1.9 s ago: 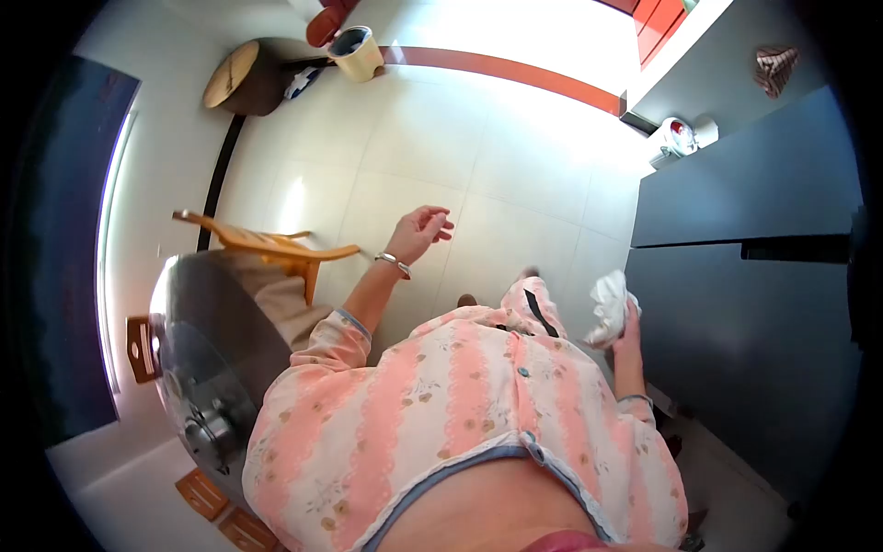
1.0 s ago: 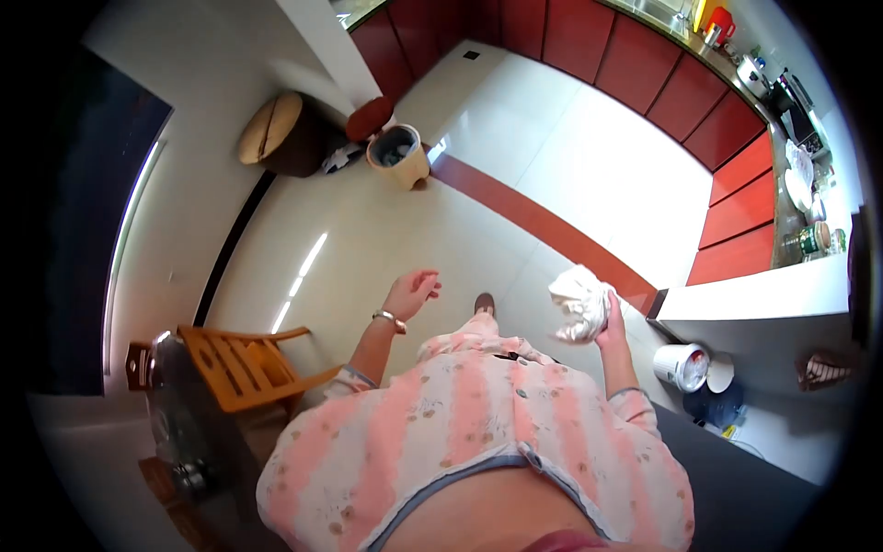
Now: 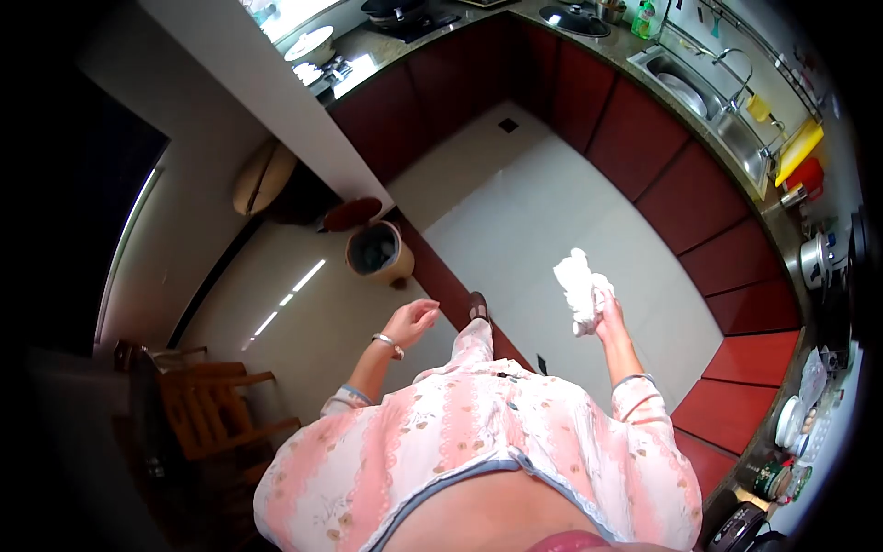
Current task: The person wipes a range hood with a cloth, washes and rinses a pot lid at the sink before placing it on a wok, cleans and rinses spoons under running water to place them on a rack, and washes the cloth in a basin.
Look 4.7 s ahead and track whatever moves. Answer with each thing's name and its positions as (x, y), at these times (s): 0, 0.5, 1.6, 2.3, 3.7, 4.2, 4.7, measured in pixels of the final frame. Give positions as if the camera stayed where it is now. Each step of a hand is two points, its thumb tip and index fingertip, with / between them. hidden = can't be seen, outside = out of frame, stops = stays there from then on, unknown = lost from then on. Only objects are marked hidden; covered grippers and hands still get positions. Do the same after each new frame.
white cloth: (581, 290) (602, 222) (370, 49) outside outside outside outside
left hand: (435, 313)/(436, 307) (449, 151)/(449, 150) (377, 54)/(375, 61) outside outside outside outside
right hand: (601, 287)/(593, 285) (622, 214)/(608, 216) (373, 37)/(371, 41) outside outside outside outside

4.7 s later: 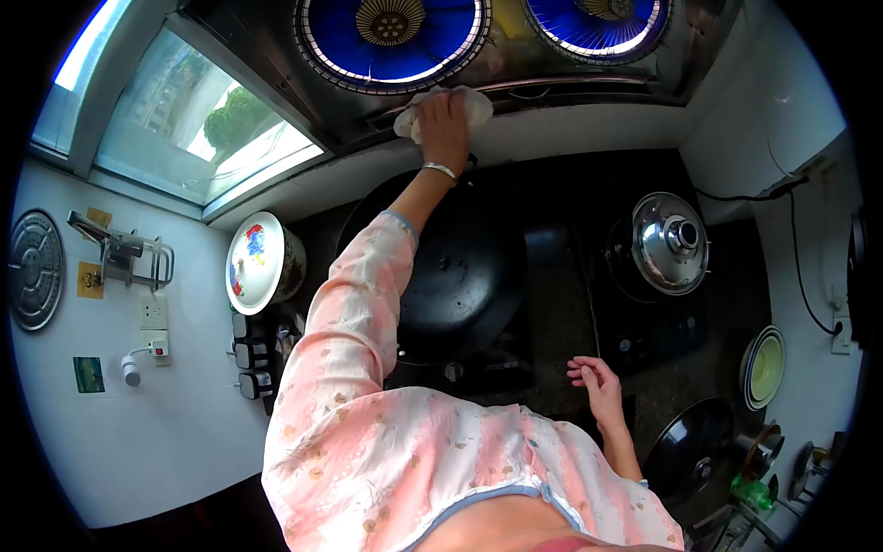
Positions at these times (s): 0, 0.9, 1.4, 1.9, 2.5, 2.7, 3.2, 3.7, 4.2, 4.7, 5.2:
white cloth: (441, 110) (426, 173) (529, 58) (439, 107) (343, 121) (407, 154) outside (559, 79) (534, 53) (604, 95) (494, 105)
left hand: (458, 116)/(461, 93) (395, 142)/(418, 129) (536, 67)/(531, 28) (427, 120)/(447, 101) (335, 135)/(330, 102) (398, 147)/(401, 117) outside (550, 90)/(538, 66) (533, 55)/(541, 33) (600, 101)/(611, 85) (469, 110)/(496, 96)
right hand: (585, 366)/(578, 359) (573, 373)/(565, 365) (592, 371)/(584, 365) (584, 367)/(575, 361) (592, 387)/(585, 381) (592, 387)/(585, 381) (611, 379)/(604, 373) (619, 381)/(612, 375) stops

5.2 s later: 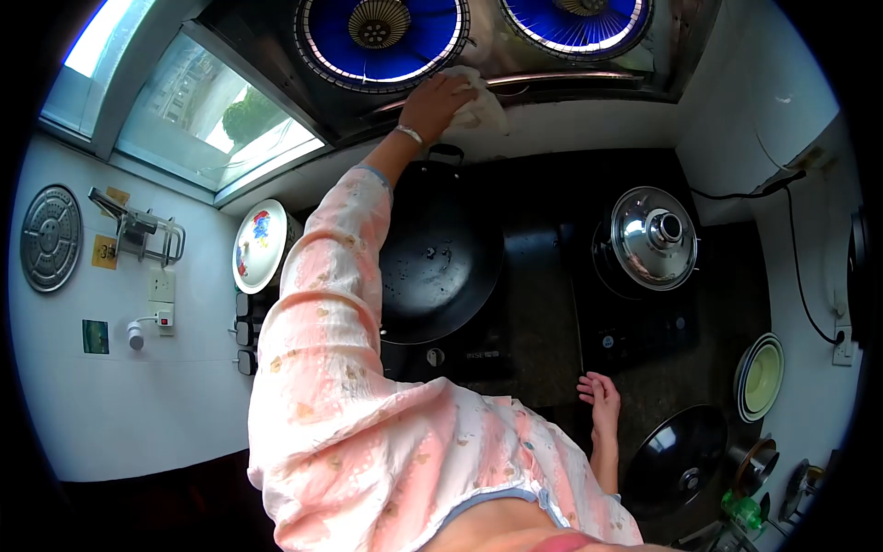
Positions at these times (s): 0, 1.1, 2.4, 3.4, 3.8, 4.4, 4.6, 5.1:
white cloth: (475, 101) (308, 195) (231, 60) (234, 212) (418, 428) outside outside outside
left hand: (452, 106)/(476, 93) (275, 184)/(286, 182) (226, 27)/(214, 12) (190, 194)/(190, 175) (411, 483)/(429, 456) outside outside/(638, 545) (642, 508)/(647, 498)
right hand: (598, 379)/(589, 374) (562, 387)/(554, 382) (561, 378)/(555, 374) (550, 438)/(545, 430) (559, 480)/(557, 470) outside outside outside

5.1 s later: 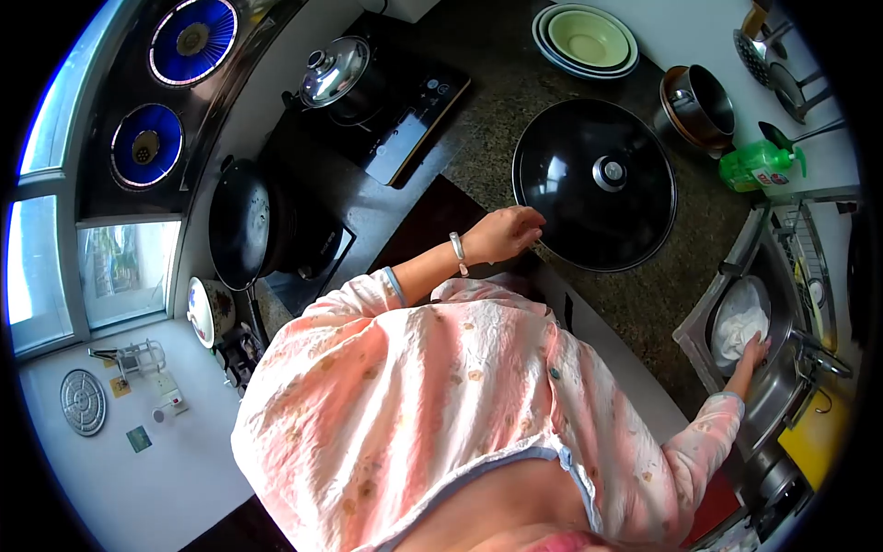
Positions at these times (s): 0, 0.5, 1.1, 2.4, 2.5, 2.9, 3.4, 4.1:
white cloth: (740, 326) (732, 318) (732, 318) (732, 318) (732, 318) (732, 318) (728, 319) (762, 321)
large black pot lid: (595, 184) (595, 184) (625, 208) (731, 317) (730, 325) (721, 335) (720, 314) (730, 321)
left hand: (538, 234)/(540, 222) (611, 177)/(601, 133) (655, 220)/(655, 188) (742, 317)/(741, 318) (754, 323)/(747, 319) (755, 370)/(745, 358) (741, 374)/(741, 363) (745, 352)/(754, 326)
right hand: (758, 327)/(768, 336) (674, 337)/(683, 326) (690, 383)/(690, 372) (734, 414)/(749, 403) (735, 412)/(749, 400) (722, 425)/(733, 417) (721, 333)/(739, 311) (771, 328)/(767, 320)

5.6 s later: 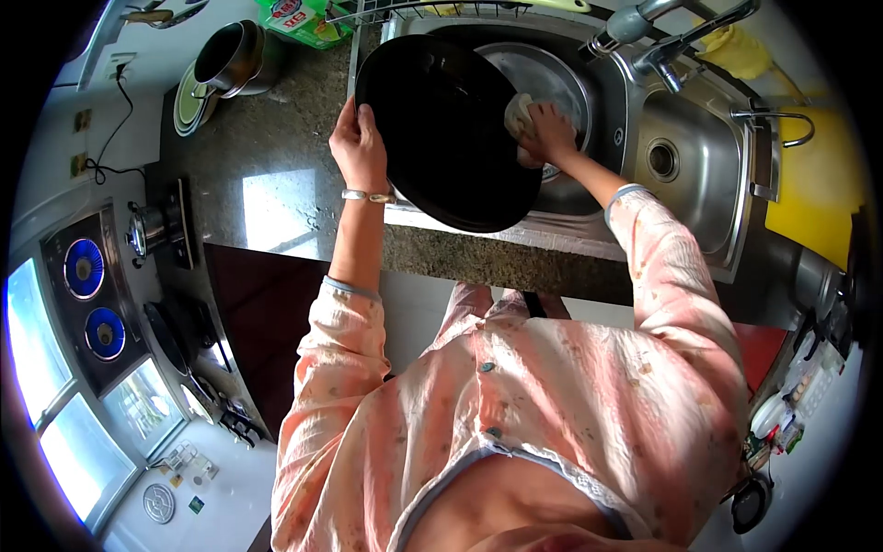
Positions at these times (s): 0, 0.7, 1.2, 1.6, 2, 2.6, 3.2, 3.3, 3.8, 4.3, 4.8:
white cloth: (523, 127) (424, 70) (405, 166) (484, 216) (538, 170) (525, 116) (521, 125) (500, 129) (389, 95) (476, 90) (542, 161)
large black pot lid: (448, 132) (454, 132) (458, 141) (447, 129) (434, 145) (413, 162) (437, 145) (441, 142) (446, 137) (440, 134) (429, 127)
left hand: (363, 104)/(359, 94) (375, 102)/(365, 93) (357, 94)/(373, 101) (367, 85)/(365, 80) (351, 98)/(355, 96) (335, 131)/(336, 119) (354, 117)/(351, 107) (355, 111)/(355, 111) (377, 114)/(370, 114) (375, 127)/(361, 116) (376, 133)/(356, 125)
right hand: (522, 133)/(527, 115) (416, 66)/(420, 44) (411, 151)/(392, 138) (511, 211)/(494, 217) (540, 148)/(533, 145) (533, 69)/(535, 68) (511, 113)/(510, 114) (504, 134)/(495, 127) (384, 106)/(379, 93) (455, 48)/(461, 43) (539, 131)/(537, 134)

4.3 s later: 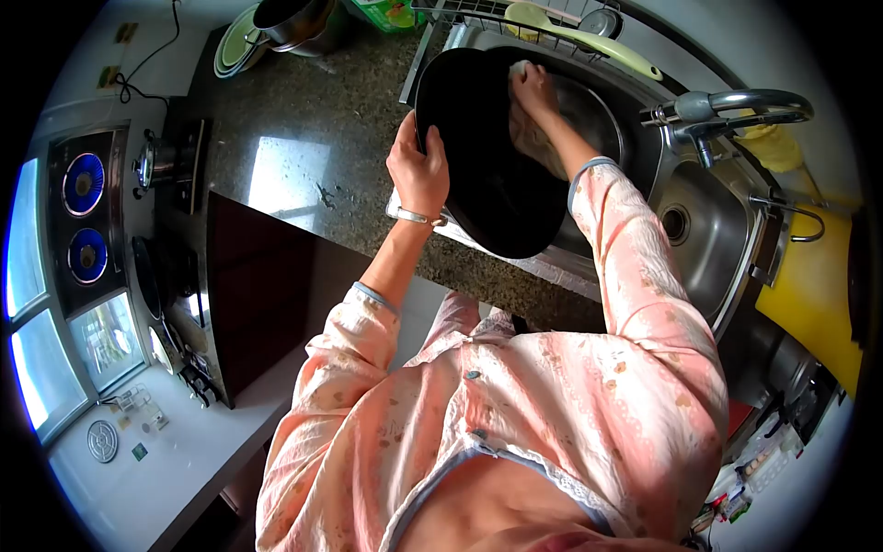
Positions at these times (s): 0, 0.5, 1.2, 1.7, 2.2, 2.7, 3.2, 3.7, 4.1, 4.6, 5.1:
white cloth: (526, 117) (567, 199) (567, 159) (466, 96) (472, 163) (532, 192) (548, 145) (554, 129) (550, 167) (511, 146) (577, 140)
left hand: (432, 127)/(421, 111) (434, 133)/(417, 119) (440, 182)/(421, 166) (434, 129)/(427, 127) (428, 101)/(433, 124) (414, 107)/(420, 111) (414, 114)/(421, 122) (413, 125)/(409, 120) (424, 127)/(410, 117) (440, 139)/(421, 125) (425, 148)/(412, 122)
right hand: (516, 71)/(522, 67) (571, 171)/(568, 173) (555, 124)/(556, 127) (487, 79)/(464, 85) (440, 169)/(454, 158) (559, 257)/(553, 252) (583, 176)/(574, 173) (565, 165)/(568, 156) (547, 143)/(545, 144) (452, 149)/(447, 123) (557, 129)/(564, 120)

